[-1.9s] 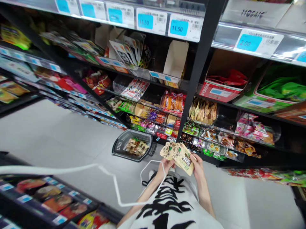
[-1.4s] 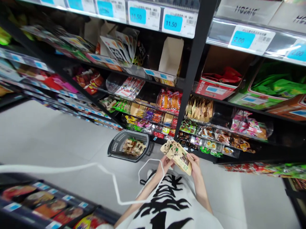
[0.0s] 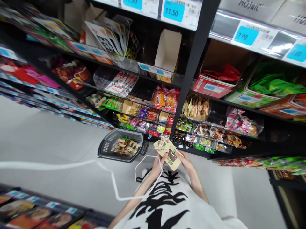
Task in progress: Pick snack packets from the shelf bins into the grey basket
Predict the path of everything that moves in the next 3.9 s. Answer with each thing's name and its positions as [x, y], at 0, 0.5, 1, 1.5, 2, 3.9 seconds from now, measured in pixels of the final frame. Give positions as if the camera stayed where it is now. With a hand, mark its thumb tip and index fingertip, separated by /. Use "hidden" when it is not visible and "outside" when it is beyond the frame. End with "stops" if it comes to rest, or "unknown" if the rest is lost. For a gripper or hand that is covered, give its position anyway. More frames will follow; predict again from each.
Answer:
bunch of tan snack packets: [165, 150] [164, 151] [165, 152] [163, 152] [165, 157] [162, 158]
tan snack packet: [171, 156] [170, 156] [172, 157] [174, 152] [183, 144] hidden
left hand: [167, 153]/[167, 150] [166, 153]/[166, 150] [169, 159]/[169, 153] [170, 159]/[168, 155] [167, 158]/[165, 153] [163, 159]/[163, 156]
right hand: [175, 153]/[174, 153] [174, 155]/[173, 154] [178, 152]/[175, 152] [176, 164]/[177, 158] [191, 148]/[192, 146] [193, 93]/[192, 93]

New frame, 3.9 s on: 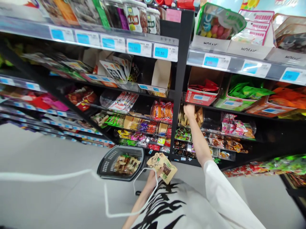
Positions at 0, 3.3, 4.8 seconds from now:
bunch of tan snack packets: [163, 167] [161, 161] [203, 127]
left hand: [163, 167]/[163, 165] [162, 164]/[159, 157] [185, 130]/[188, 125]

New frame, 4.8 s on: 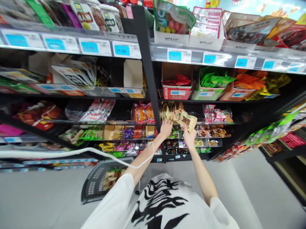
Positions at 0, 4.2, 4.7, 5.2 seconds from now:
left hand: [171, 126]/[173, 121] [97, 194]/[97, 193] [88, 209]/[90, 211] unknown
right hand: [185, 125]/[182, 124] [72, 211]/[79, 206] [90, 192]/[95, 191] [114, 170]/[114, 170]

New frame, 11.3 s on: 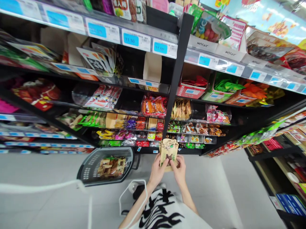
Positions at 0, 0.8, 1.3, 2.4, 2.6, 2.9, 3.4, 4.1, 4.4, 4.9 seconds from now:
tan snack packet with window: [167, 155] [160, 153] [161, 153] [162, 160] [162, 164] [161, 166] [166, 154] [165, 156] [172, 152] [163, 154]
tan snack packet with window: [175, 153] [187, 151] [187, 151] [187, 160] [181, 159] [178, 162] [180, 163] [178, 154] [164, 160] [175, 162]
left hand: [168, 159]/[167, 154] [160, 155]/[149, 146] [160, 156]/[152, 147] [160, 155]/[170, 159] [163, 161]/[170, 162] [160, 160]/[169, 161] [162, 158]/[163, 157] [159, 159]/[160, 156] [160, 162]/[160, 157] [161, 158]/[161, 156]
right hand: [172, 161]/[173, 159] [191, 155]/[192, 157] [191, 156]/[192, 157] [187, 159]/[186, 158] [184, 160]/[184, 159] [183, 161]/[185, 163] [184, 162]/[186, 163] [183, 163]/[183, 164] [169, 170]/[167, 172] [176, 169]/[180, 167]

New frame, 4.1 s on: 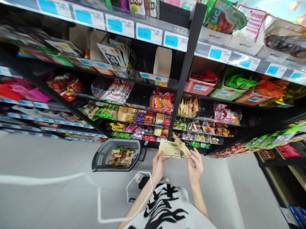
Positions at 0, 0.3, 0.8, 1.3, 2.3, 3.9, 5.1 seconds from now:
tan snack packet with window: [170, 149] [177, 146] [168, 147] [171, 147] [176, 147] hidden hidden
tan snack packet with window: [183, 148] [168, 153] [179, 156] [193, 149] [196, 153] [175, 132] [197, 140]
left hand: [164, 151]/[165, 149] [165, 154]/[165, 150] [165, 150]/[166, 149] [166, 149]/[168, 147] [170, 150]/[171, 147] [166, 142]/[171, 139] [193, 127]/[192, 129]
right hand: [187, 158]/[186, 158] [173, 163]/[171, 164] [180, 163]/[184, 161] [189, 153]/[192, 149] [195, 158]/[196, 156] [178, 130]/[173, 131] [201, 137]/[200, 136]

